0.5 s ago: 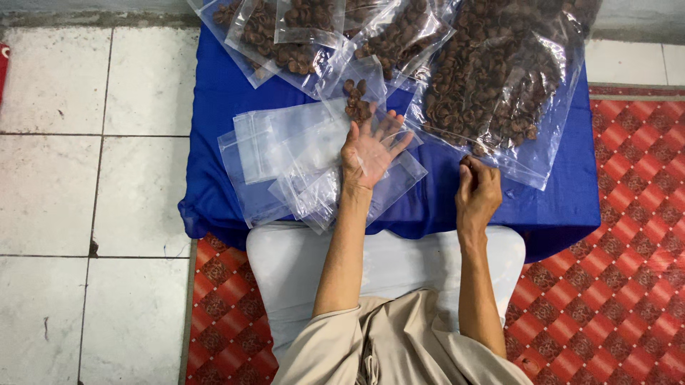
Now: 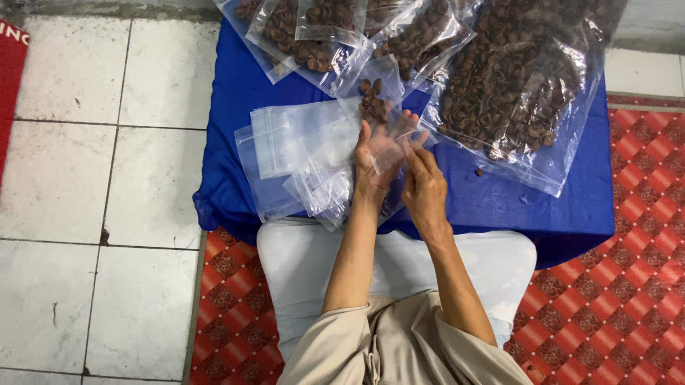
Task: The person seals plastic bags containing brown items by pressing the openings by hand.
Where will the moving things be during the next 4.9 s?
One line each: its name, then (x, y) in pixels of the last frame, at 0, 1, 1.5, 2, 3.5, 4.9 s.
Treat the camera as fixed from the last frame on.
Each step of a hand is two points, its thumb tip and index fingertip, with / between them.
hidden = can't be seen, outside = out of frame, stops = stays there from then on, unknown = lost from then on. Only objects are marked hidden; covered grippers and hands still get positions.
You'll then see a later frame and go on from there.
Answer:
small brown piece: (478, 172) (478, 172) (498, 166) hidden hidden hidden
right hand: (410, 163)/(401, 147) (445, 184)/(437, 172) (483, 173)/(487, 169) (505, 159)/(505, 154) (496, 159)/(496, 143) (475, 146)/(486, 136)

